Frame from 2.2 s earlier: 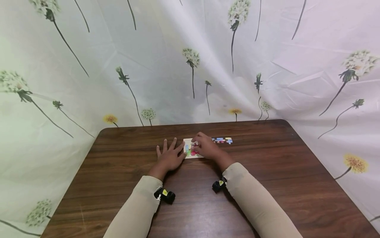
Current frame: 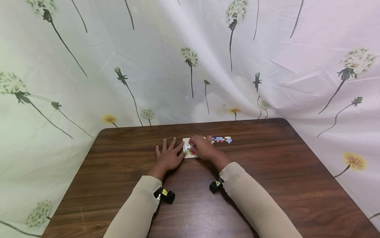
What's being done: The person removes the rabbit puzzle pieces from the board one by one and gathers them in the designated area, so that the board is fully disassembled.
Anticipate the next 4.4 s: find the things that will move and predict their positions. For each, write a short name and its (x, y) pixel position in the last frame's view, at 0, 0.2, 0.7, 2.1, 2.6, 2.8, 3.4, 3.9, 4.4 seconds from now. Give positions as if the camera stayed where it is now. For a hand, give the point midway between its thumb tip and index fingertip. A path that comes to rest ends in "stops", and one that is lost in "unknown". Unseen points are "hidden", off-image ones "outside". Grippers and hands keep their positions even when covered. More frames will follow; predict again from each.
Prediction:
blue and cream puzzle piece: (187, 147) (187, 147) (187, 146) (190, 146) (202, 143) (205, 145) (212, 145) stops
right hand: (181, 146) (181, 146) (181, 145) (183, 146) (195, 145) (199, 145) (205, 146) stops

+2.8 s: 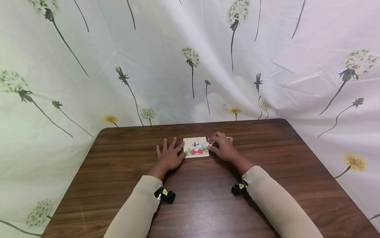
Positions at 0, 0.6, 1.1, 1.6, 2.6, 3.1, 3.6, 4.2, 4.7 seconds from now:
blue and cream puzzle piece: (205, 145) (213, 145) stops
right hand: (200, 145) (206, 146) (206, 147) (207, 147) (206, 146) (198, 145) (191, 144) (188, 146) (188, 146)

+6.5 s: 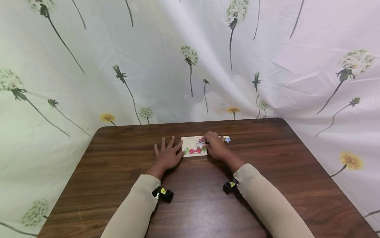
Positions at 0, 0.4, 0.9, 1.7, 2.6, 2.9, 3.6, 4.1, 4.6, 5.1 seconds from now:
rabbit face puzzle piece: (200, 143) (208, 143) (217, 143) (218, 143) (219, 145) (219, 145) hidden hidden hidden hidden
right hand: (194, 143) (202, 144) (210, 144) (213, 144) (213, 145) (213, 144) (204, 143) (196, 143) stops

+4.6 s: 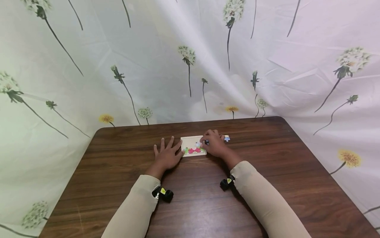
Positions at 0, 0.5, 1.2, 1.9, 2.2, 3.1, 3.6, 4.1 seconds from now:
pale blue and white puzzle piece: (199, 144) (199, 144) (199, 144) (208, 141) (213, 142) (226, 143) stops
right hand: (192, 144) (193, 143) (192, 144) (202, 141) (207, 142) (220, 143) stops

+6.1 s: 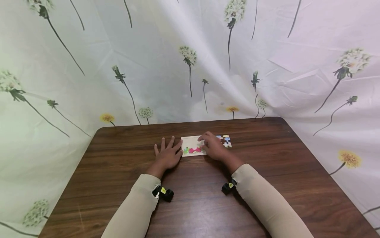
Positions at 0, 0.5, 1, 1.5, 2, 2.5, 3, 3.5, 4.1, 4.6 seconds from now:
green and red corner puzzle piece: (187, 151) (187, 151) (187, 151) (187, 151) (188, 151) (188, 151) (188, 151) (187, 150) (194, 146) (205, 146)
right hand: (191, 144) (183, 147) (181, 150) (181, 151) (182, 151) (182, 150) (181, 150) (181, 150) (188, 146) (200, 145)

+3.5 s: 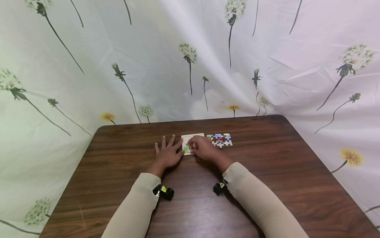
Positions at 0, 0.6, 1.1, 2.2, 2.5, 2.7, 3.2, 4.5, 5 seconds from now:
green and red corner puzzle piece: (188, 149) (194, 145) (205, 145) (213, 150) (214, 151) (213, 151) (213, 151) hidden hidden
right hand: (181, 148) (189, 144) (200, 144) (208, 150) (208, 151) (207, 152) (207, 150) (189, 148) (189, 150)

